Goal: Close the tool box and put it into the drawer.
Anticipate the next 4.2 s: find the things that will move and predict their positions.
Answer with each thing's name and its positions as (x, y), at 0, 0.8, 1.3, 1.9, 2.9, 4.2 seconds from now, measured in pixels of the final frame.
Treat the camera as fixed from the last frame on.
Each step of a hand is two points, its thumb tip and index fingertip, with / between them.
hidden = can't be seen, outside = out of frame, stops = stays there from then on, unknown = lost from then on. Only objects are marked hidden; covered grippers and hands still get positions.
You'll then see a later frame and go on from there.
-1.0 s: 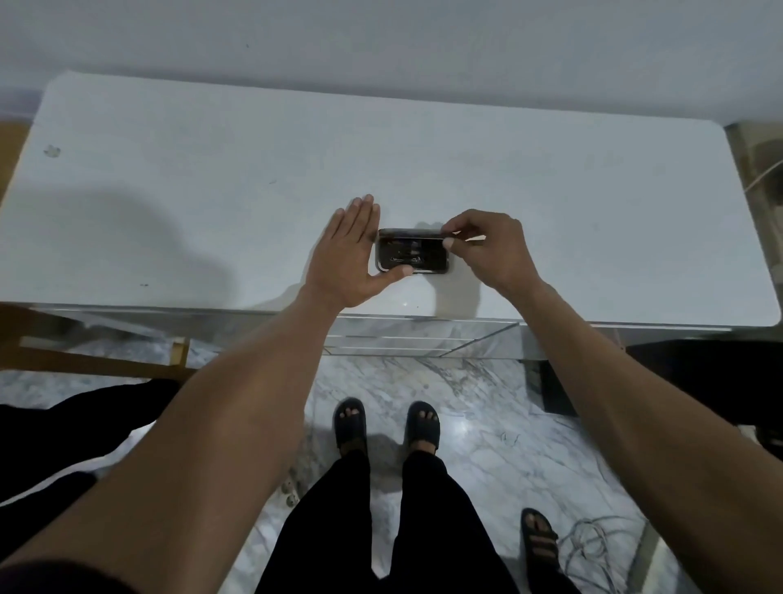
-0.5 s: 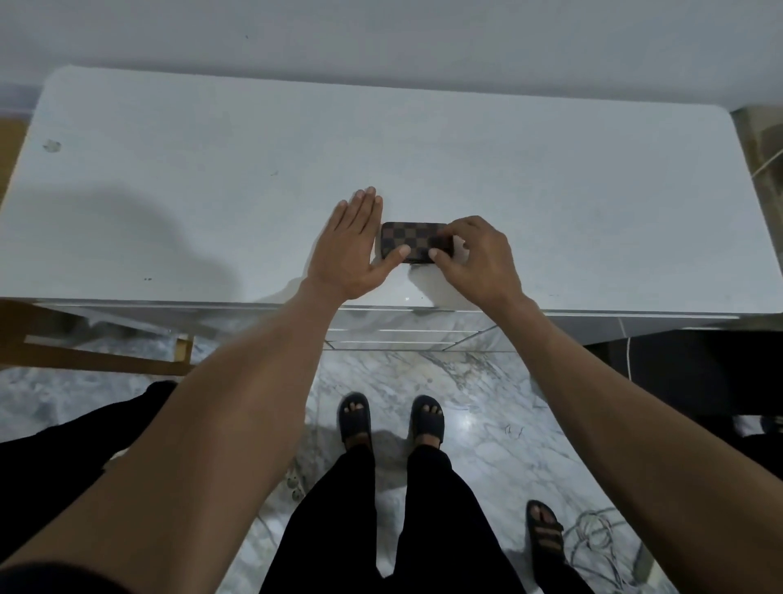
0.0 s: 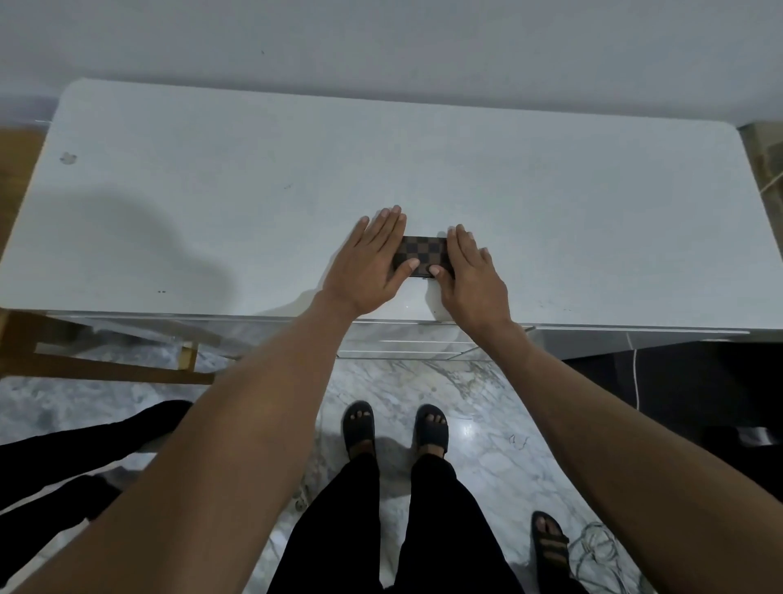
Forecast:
brown checkered tool box: (422, 256) (430, 259) (430, 259) (430, 259) (430, 259) (412, 368)
white drawer: (418, 332) (418, 332) (418, 332) (418, 354) (413, 376) (413, 376)
left hand: (411, 257)/(396, 218) (386, 375)/(368, 338) (374, 363)/(343, 321) (377, 414)/(342, 364) (370, 314)/(327, 269) (358, 291)/(320, 246)
right hand: (438, 265)/(456, 232) (480, 367)/(489, 337) (476, 365)/(496, 325) (472, 410)/(501, 369) (454, 302)/(473, 263) (402, 379)/(421, 333)

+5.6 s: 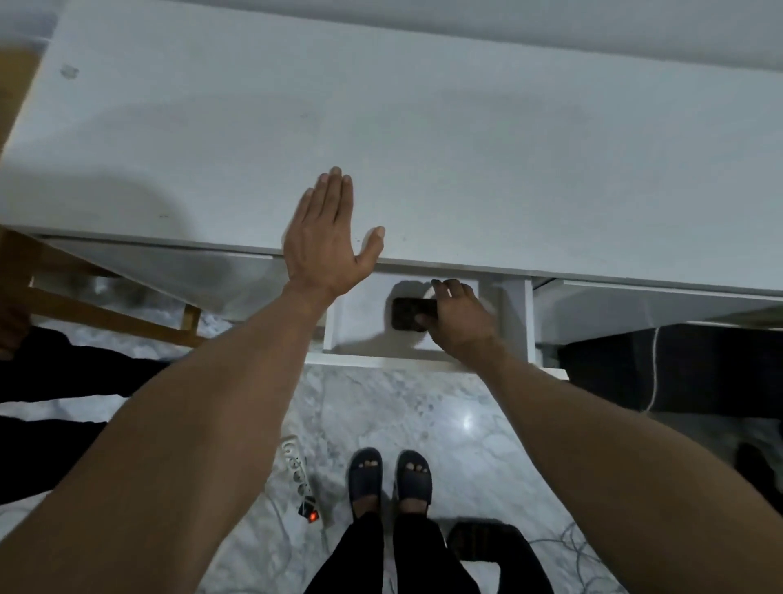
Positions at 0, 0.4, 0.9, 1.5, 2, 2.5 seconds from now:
brown checkered tool box: (417, 315) (440, 363) (440, 363) (440, 363) hidden hidden
white drawer: (426, 333) (426, 333) (433, 345) (437, 311) (437, 290) (439, 293)
left hand: (372, 224)/(337, 178) (375, 298)/(348, 256) (374, 413)/(348, 364) (388, 348)/(356, 304) (394, 302)/(358, 266) (402, 299)/(358, 259)
right hand: (421, 315)/(438, 281) (481, 356)/(508, 320) (479, 426)/(511, 377) (482, 362)/(511, 318) (475, 316)/(510, 277) (474, 314)/(511, 271)

